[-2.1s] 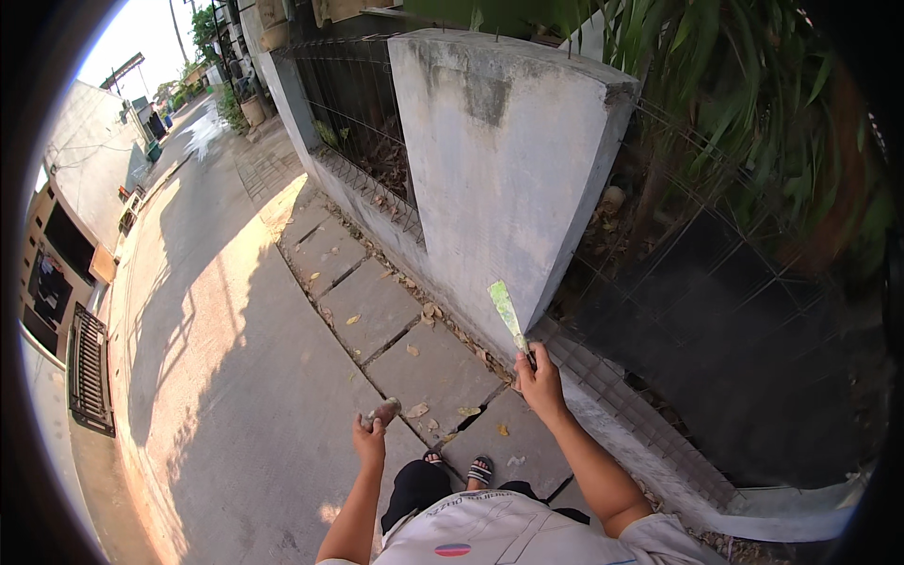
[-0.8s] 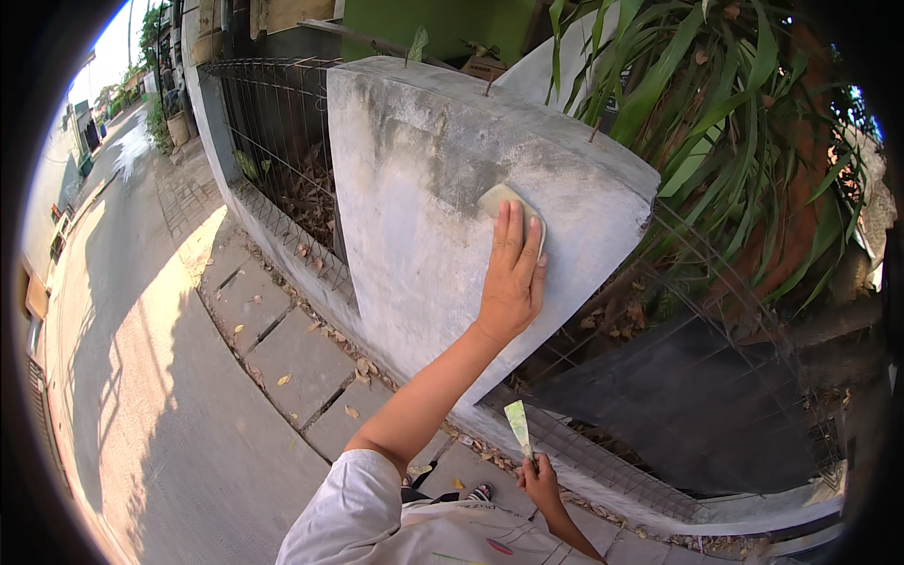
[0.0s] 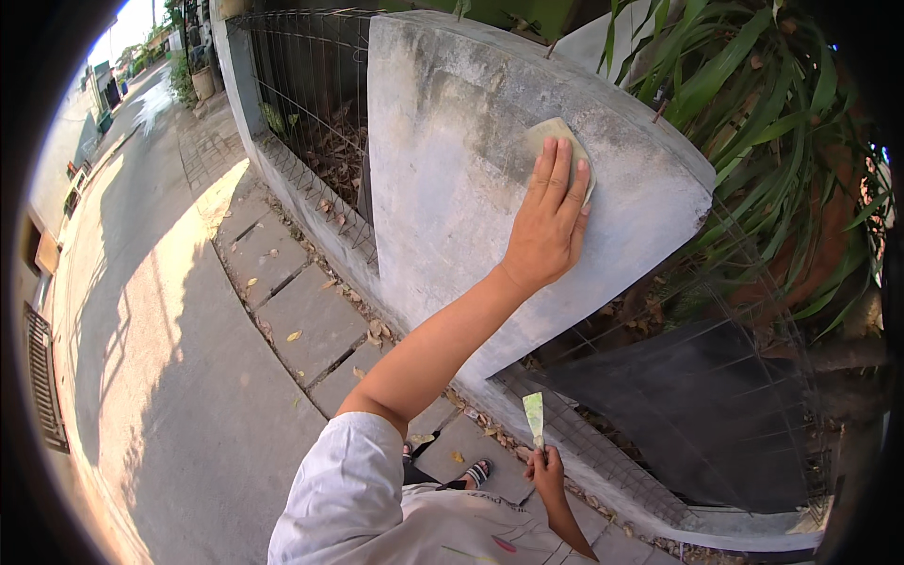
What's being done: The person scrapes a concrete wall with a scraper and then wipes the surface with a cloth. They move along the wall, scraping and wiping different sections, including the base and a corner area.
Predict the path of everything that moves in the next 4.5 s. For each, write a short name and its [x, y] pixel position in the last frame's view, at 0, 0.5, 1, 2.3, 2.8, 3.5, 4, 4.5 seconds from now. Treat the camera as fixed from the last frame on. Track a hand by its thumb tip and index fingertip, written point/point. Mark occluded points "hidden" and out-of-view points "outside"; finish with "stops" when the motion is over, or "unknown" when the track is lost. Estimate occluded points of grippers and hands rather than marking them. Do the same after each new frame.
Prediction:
small beige cloth: [559, 153] [457, 95] [452, 91] [447, 56] [372, 36] [355, 58] [426, 74] [460, 107]
left hand: [576, 191]/[573, 149] [514, 129]/[496, 94] [509, 123]/[490, 92] [476, 78]/[460, 52] [404, 37]/[391, 25] [383, 53]/[377, 52] [450, 99]/[436, 74] [483, 138]/[471, 108]

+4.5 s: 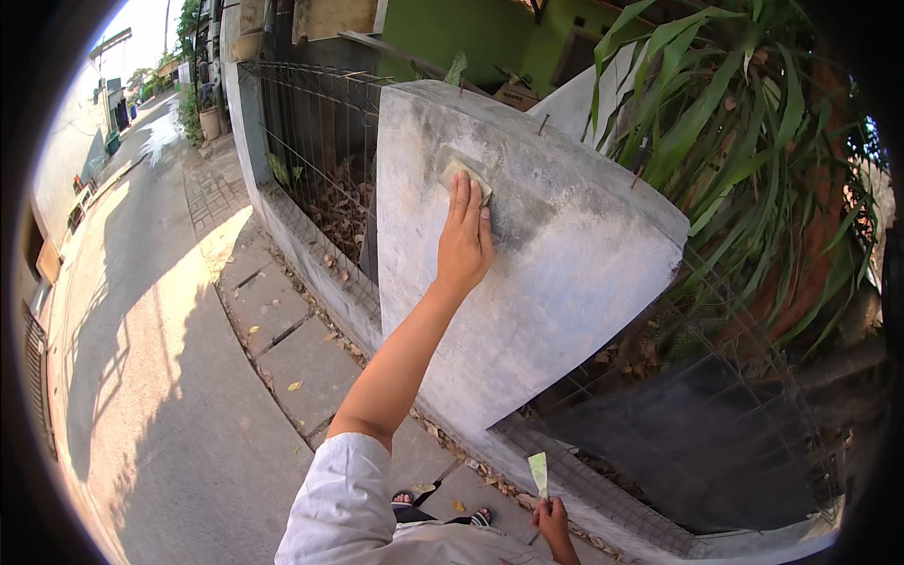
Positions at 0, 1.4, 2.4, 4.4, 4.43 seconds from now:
green paint-stained scraper: [541, 480] [549, 483] [547, 487] [538, 380] [538, 366]
small beige cloth: [465, 181] [515, 242] [610, 224] hidden hidden
left hand: [485, 209]/[474, 181] [535, 272]/[525, 239] [615, 265]/[621, 225] [341, 461]/[340, 462] [338, 473]/[337, 475]
right hand: [540, 502]/[542, 505] [548, 502]/[548, 507] [546, 507]/[546, 509] [548, 425]/[554, 395] [550, 411]/[554, 382]

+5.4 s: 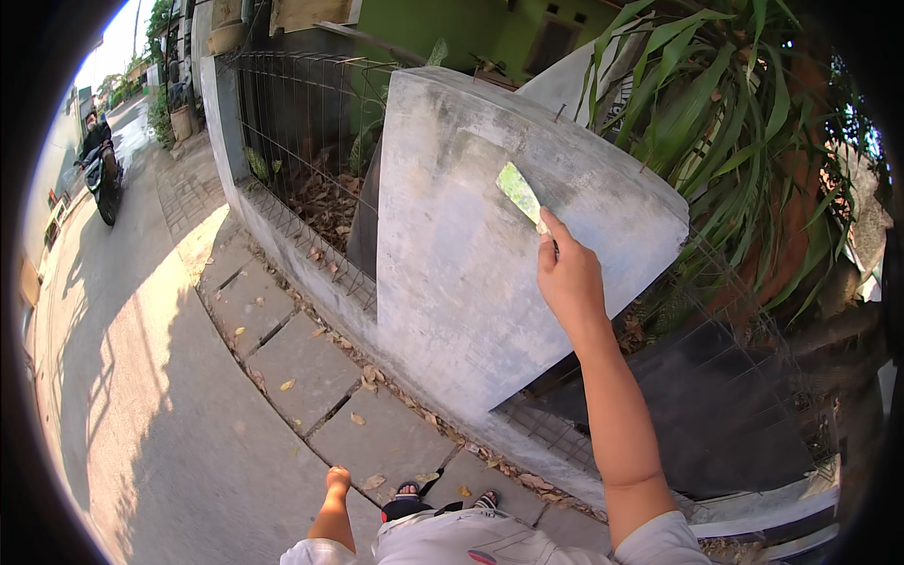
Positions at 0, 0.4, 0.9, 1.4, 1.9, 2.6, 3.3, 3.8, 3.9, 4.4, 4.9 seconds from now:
green paint-stained scraper: [527, 202] [580, 269] [465, 172] [455, 172] [423, 139] [518, 461] [508, 503] [521, 501] [515, 499] [495, 477] [524, 364]
small beige cloth: hidden hidden hidden hidden [276, 404] [353, 172] [466, 84] [412, 65] [463, 82] [405, 219] [348, 313]
left hand: [339, 464]/[339, 470] [338, 468]/[337, 472] [318, 493]/[321, 499] [293, 477]/[294, 482] [276, 400]/[277, 407] [353, 206]/[354, 178] [443, 91]/[447, 85] [427, 83]/[424, 79] [461, 110]/[461, 95] [397, 251]/[397, 236] [272, 468]/[269, 466]
right hand: [546, 243]/[544, 219] [590, 312]/[590, 285] [480, 217]/[480, 190] [460, 206]/[466, 182] [422, 176]/[435, 158] [511, 479]/[523, 469] [499, 527]/[514, 513] [509, 523]/[524, 511] [509, 519]/[521, 509] [495, 499]/[506, 488] [540, 396]/[547, 379]

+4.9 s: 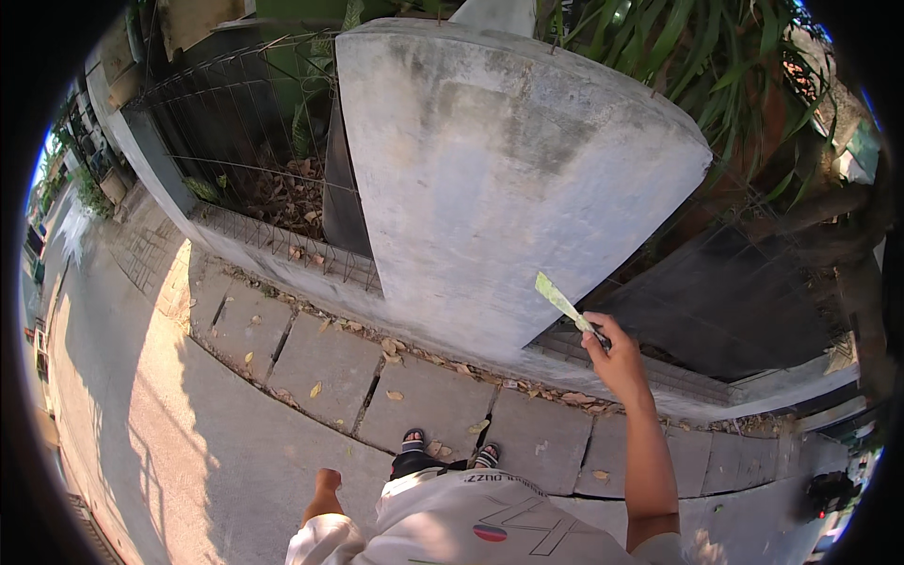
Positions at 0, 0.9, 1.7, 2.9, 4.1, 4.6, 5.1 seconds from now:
green paint-stained scraper: [568, 307] [575, 162] [547, 371] [579, 446] [575, 421] [568, 445] [556, 436]
small beige cloth: [360, 304] [341, 430] [377, 260] [547, 107] [484, 68] [305, 292] hidden
left hand: [339, 479]/[335, 478] [340, 425]/[340, 431] [382, 292]/[372, 272] [590, 151]/[582, 115] [518, 99]/[503, 65] [309, 296]/[305, 297] [341, 465]/[339, 464]
right hand: [592, 335]/[594, 315] [623, 179]/[619, 165] [559, 386]/[562, 374] [584, 461]/[587, 456] [584, 435]/[585, 429] [575, 455]/[577, 449] [561, 450]/[564, 445]

